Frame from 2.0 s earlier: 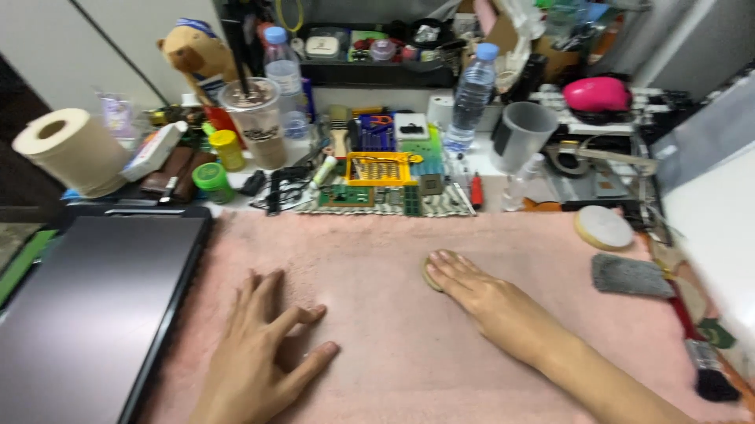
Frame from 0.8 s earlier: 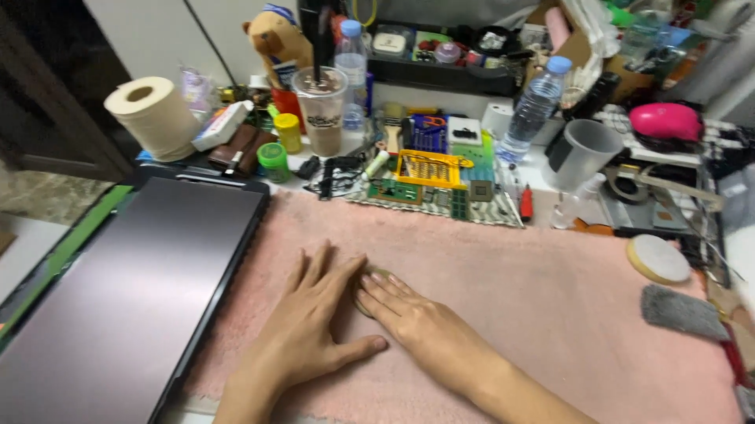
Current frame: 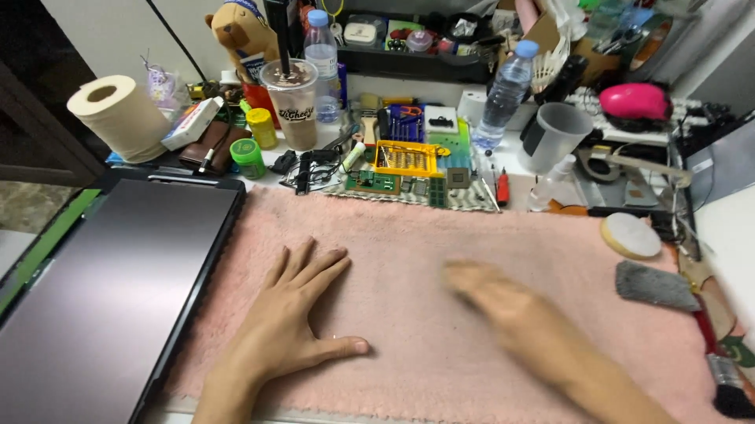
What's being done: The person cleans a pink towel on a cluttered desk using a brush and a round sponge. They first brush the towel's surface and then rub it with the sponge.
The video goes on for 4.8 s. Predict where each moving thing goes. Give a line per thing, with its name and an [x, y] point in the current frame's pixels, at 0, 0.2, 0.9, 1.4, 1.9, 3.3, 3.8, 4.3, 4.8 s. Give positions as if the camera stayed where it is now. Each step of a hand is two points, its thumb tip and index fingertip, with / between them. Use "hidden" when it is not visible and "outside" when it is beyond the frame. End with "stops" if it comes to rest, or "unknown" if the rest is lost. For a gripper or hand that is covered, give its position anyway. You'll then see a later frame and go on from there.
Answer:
round olive-green sponge pad: [460, 278] [357, 307] [458, 305] [510, 330] [394, 343] [480, 285] [501, 278] [473, 291] [378, 252]
left hand: [367, 354]/[349, 258] [364, 358]/[350, 256] [353, 302]/[351, 261] [345, 307]/[345, 264] [357, 311]/[349, 258] [338, 311]/[338, 263] [317, 285]/[329, 276] [326, 282]/[326, 273] [327, 284]/[324, 272]
right hand: [482, 303]/[445, 276] [372, 343]/[341, 311] [493, 336]/[445, 310] [539, 360]/[496, 343] [415, 372]/[381, 354] [495, 327]/[481, 261] [500, 280]/[500, 272] [477, 306]/[477, 270] [388, 283]/[367, 254]

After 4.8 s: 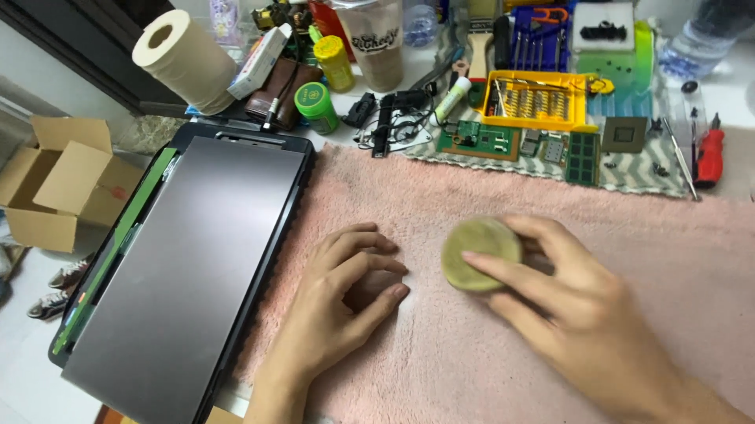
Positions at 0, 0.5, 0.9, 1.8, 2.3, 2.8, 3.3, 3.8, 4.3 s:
round olive-green sponge pad: [481, 254] [455, 229] [431, 241] [422, 262] [428, 267] [431, 276] [413, 332] [405, 400] [476, 256]
left hand: [407, 290]/[404, 271] [398, 291]/[377, 258] [396, 295]/[377, 257] [397, 290]/[390, 236] [406, 291]/[407, 208] [395, 290]/[429, 244] [387, 292]/[431, 250] [417, 305]/[433, 252] [418, 307]/[432, 253]
right hand: [492, 298]/[465, 257] [445, 226]/[446, 185] [435, 271]/[414, 233] [416, 303]/[395, 254] [428, 308]/[402, 260] [428, 330]/[403, 275] [406, 413]/[378, 347] outside/[377, 413] [460, 295]/[449, 256]

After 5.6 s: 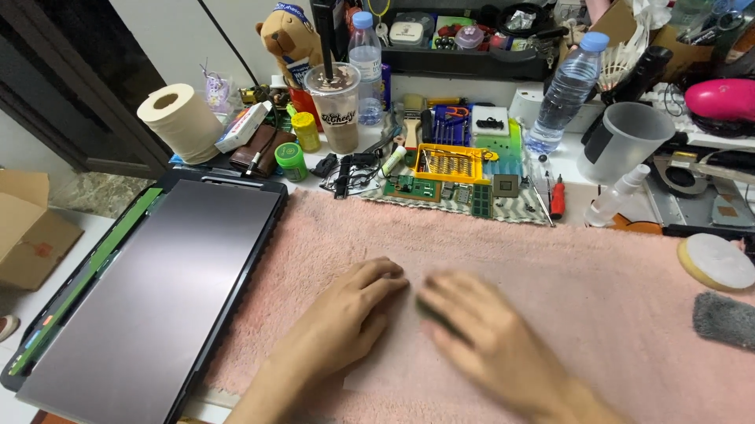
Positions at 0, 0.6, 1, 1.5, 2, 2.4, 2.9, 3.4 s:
round olive-green sponge pad: [439, 305] [441, 362] [474, 283] [472, 390] [497, 277] [510, 378] [526, 340] [537, 352]
left hand: [378, 314]/[406, 282] [401, 308]/[406, 283] [427, 292]/[432, 273] [440, 308]/[437, 273] [455, 313]/[453, 277] [451, 313]/[453, 278] [461, 304]/[459, 277] [471, 320]/[459, 276]
right hand: [428, 333]/[418, 290] [432, 408]/[416, 366] [456, 306]/[445, 270] [460, 413]/[449, 385] [485, 299]/[471, 273] [508, 407]/[498, 364] [501, 362]/[496, 328] [523, 381]/[509, 344]

